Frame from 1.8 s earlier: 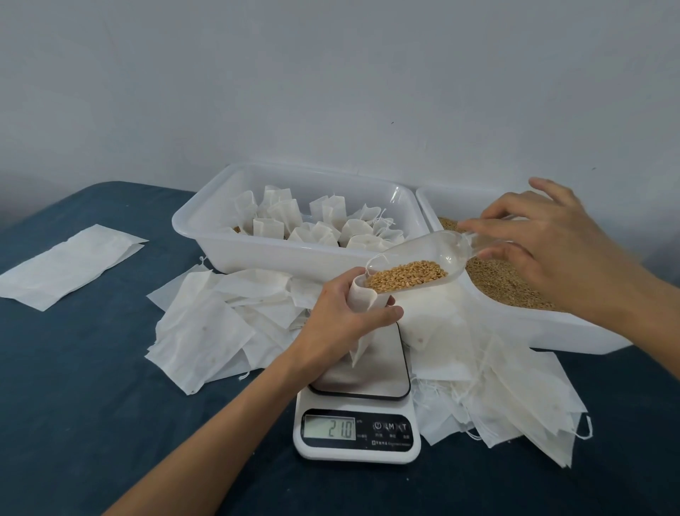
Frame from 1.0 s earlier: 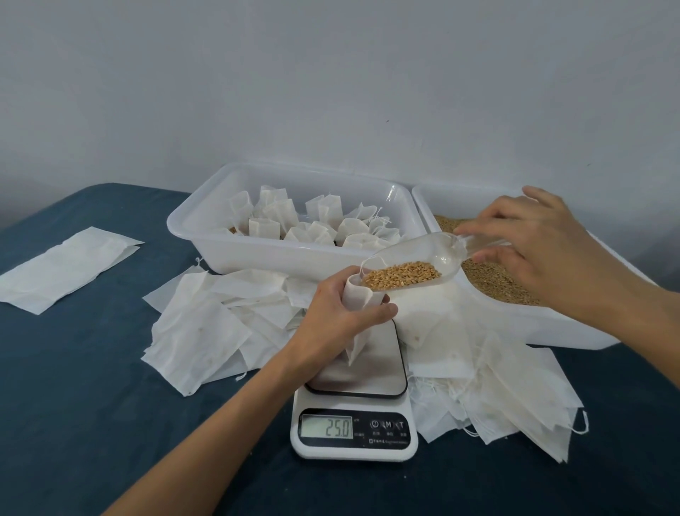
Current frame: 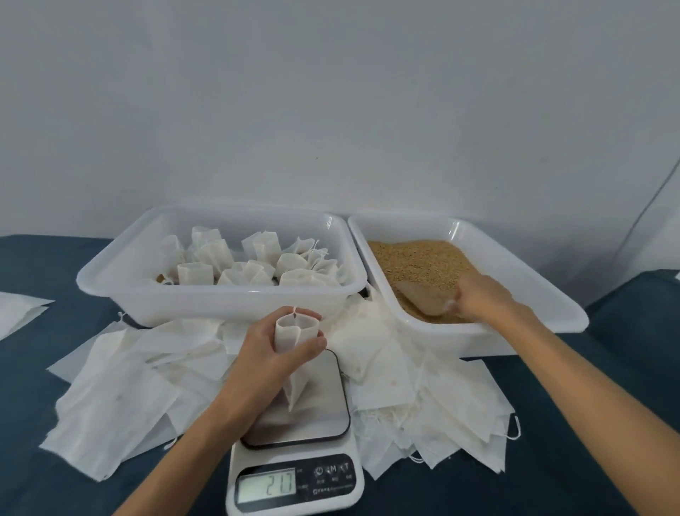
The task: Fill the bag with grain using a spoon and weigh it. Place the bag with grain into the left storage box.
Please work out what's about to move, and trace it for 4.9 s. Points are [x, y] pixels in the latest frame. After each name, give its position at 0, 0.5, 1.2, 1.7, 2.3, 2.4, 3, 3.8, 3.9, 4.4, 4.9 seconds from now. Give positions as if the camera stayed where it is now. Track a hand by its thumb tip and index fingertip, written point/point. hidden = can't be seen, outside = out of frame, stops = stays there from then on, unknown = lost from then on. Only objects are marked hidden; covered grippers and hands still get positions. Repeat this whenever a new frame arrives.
white drawstring bag: [295, 356] [283, 312] [279, 261] stops
white drawstring bag: hidden hidden hidden [371, 338] [367, 337] [368, 336] [333, 304] [360, 315] [361, 312] [357, 314] [343, 303]
left hand: [324, 341]/[319, 324] [291, 280]/[311, 289] [278, 254]/[274, 253] [363, 366]/[369, 351] [370, 346]/[357, 341] [355, 327]/[350, 349] [317, 296]/[328, 283] [363, 330]/[351, 333] [357, 325]/[353, 329] [351, 319]/[350, 333] [348, 326]/[367, 325]
right hand: [454, 305]/[465, 307] [338, 332]/[337, 355] [395, 293]/[369, 314] [442, 284]/[398, 301] [433, 285]/[389, 302] [432, 285]/[388, 303] [344, 334]/[343, 320] [364, 319]/[360, 331] [362, 319]/[360, 325] [356, 323]/[363, 322] [362, 316]/[353, 318]

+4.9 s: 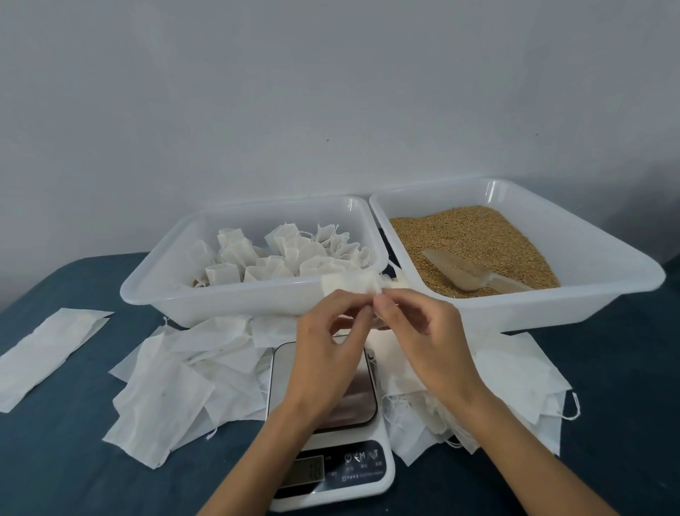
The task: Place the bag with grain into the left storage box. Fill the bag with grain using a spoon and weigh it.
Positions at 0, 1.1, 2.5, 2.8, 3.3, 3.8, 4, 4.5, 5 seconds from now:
clear plastic scoop: [461, 271] [461, 271] [461, 271] [462, 268] [505, 239] [458, 250] [472, 246] [421, 269] [394, 281]
white drawstring bag: [356, 287] [360, 292] [360, 315] [346, 311] [336, 309] [333, 309] [332, 310] [342, 319] [341, 330]
left hand: [366, 309]/[385, 307] [340, 293]/[350, 285] [398, 323]/[379, 313] [385, 314]/[371, 295] [370, 309]/[358, 300] [366, 310]/[356, 300] [364, 312]/[354, 299] [378, 328]/[367, 309] [377, 335]/[369, 316]
right hand: [377, 298]/[368, 301] [384, 295]/[381, 317] [425, 237]/[439, 246] [482, 290]/[497, 277] [542, 233]/[543, 226] [488, 249]/[492, 243] [497, 258]/[500, 248] [460, 269]/[446, 259] [432, 268]/[411, 255]

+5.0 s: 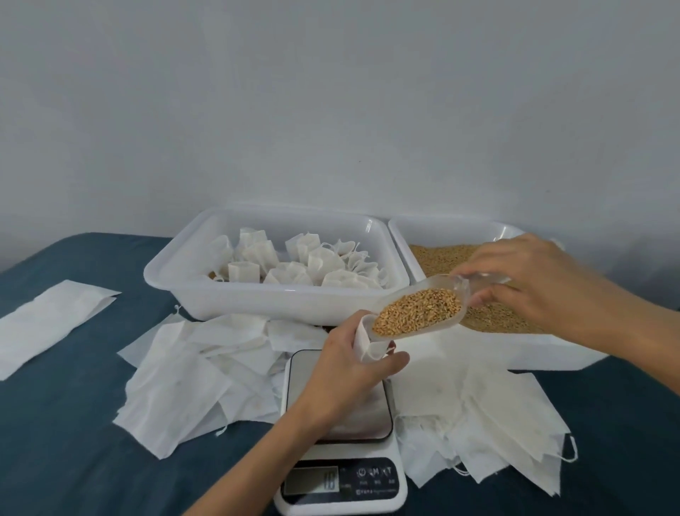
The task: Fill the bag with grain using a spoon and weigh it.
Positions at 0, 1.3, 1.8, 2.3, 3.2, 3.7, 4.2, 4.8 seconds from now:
white drawstring bag: [369, 346] [361, 350] [359, 351] stops
left hand: [403, 355]/[397, 335] [401, 348]/[395, 339] [397, 348]/[387, 335] [394, 350]/[382, 332] [395, 348]/[386, 333] [395, 349]/[388, 338] [393, 350]/[387, 336] [393, 347]/[382, 329]

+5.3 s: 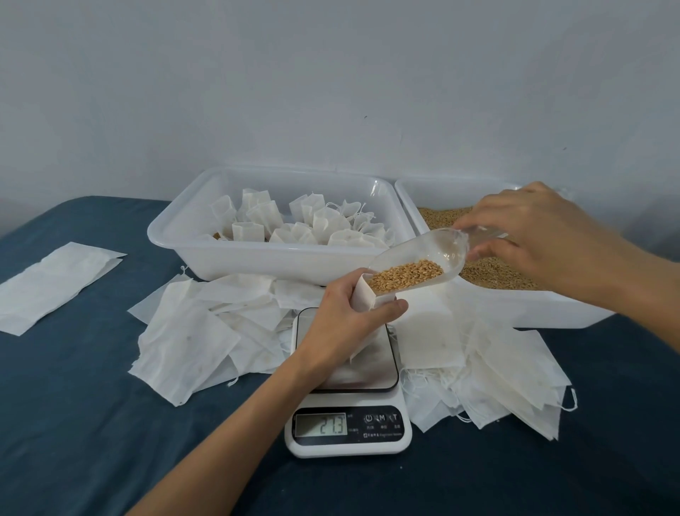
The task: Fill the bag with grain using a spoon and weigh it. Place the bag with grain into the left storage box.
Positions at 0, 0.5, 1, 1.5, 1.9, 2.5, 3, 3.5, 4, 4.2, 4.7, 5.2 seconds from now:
clear plastic scoop: [422, 264] [474, 230] [490, 277] [517, 271] stops
white drawstring bag: [365, 309] [367, 309] [359, 314] [368, 307] [306, 202] [322, 227] stops
white drawstring bag: hidden hidden hidden hidden hidden [444, 335] [452, 340] [461, 349] [460, 334] [400, 287] [400, 302] [401, 295]
left hand: [402, 302]/[386, 284] [397, 292]/[392, 291] [337, 247]/[374, 283] [384, 288]/[395, 302] [307, 171]/[321, 181] [390, 277]/[391, 275] [427, 346]/[419, 355] [443, 334]/[437, 341] [435, 335]/[440, 345] [372, 283]/[380, 279] [386, 297]/[394, 294] [387, 289]/[382, 285]
right hand: [467, 252]/[452, 235] [496, 252]/[499, 236] [519, 283]/[519, 279] [450, 247]/[441, 238] [408, 286]/[400, 278] [458, 264]/[456, 263] [448, 273]/[442, 273] [475, 251]/[475, 251] [480, 249]/[478, 250] [448, 261]/[453, 259] [394, 290]/[396, 285] [402, 302]/[385, 289]

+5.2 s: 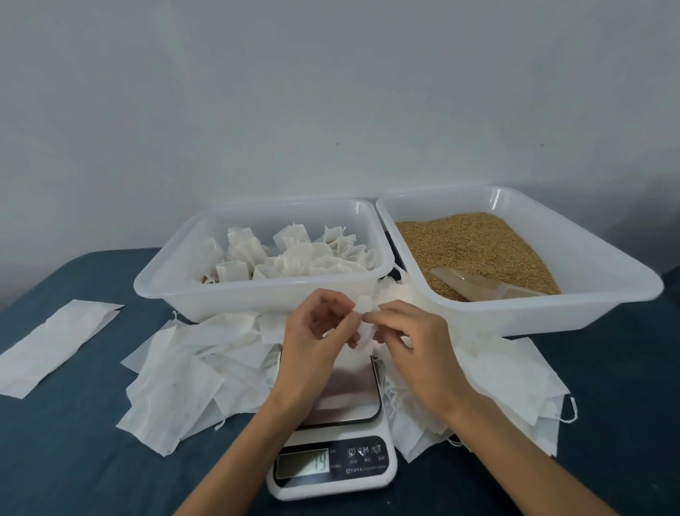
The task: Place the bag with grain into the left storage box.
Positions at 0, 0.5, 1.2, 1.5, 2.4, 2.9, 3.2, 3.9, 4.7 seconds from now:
white drawstring bag: [364, 322] [376, 308] [363, 304] [359, 306] [358, 311] [354, 319] [364, 308] [358, 306] [328, 334]
left hand: [358, 315]/[353, 312] [366, 313]/[359, 317] [333, 314]/[342, 299] [331, 315]/[344, 300] [326, 310]/[336, 296] [332, 309]/[340, 297] [332, 312]/[342, 297] [325, 310]/[335, 293] [379, 329]/[364, 319]
right hand: [379, 325]/[359, 315] [390, 310]/[379, 302] [390, 304]/[394, 303] [380, 305]/[382, 309] [383, 301]/[394, 337] [376, 309]/[401, 342] [382, 299]/[405, 336] [379, 300]/[384, 331] [352, 265]/[335, 296]

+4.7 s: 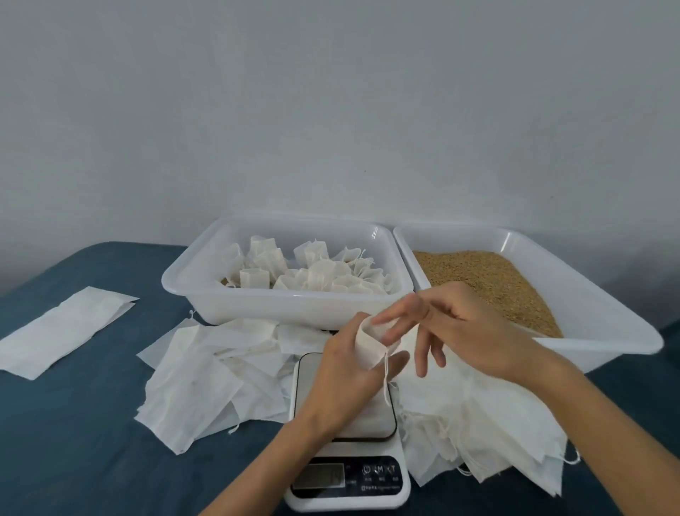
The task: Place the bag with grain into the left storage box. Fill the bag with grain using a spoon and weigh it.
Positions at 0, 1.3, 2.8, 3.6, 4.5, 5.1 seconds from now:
clear plastic scoop: hidden [480, 282] [446, 269] [416, 305] [408, 307] [407, 309]
white drawstring bag: [373, 349] [353, 334] [356, 334] [363, 345] stops
left hand: [406, 350]/[389, 339] [383, 335]/[374, 325] [391, 339]/[377, 321] [397, 341]/[391, 329] stops
right hand: [402, 288]/[373, 314] [507, 290]/[502, 286] [478, 278]/[465, 267] [470, 300]/[442, 281] [462, 295]/[439, 275] [460, 295]/[437, 275]

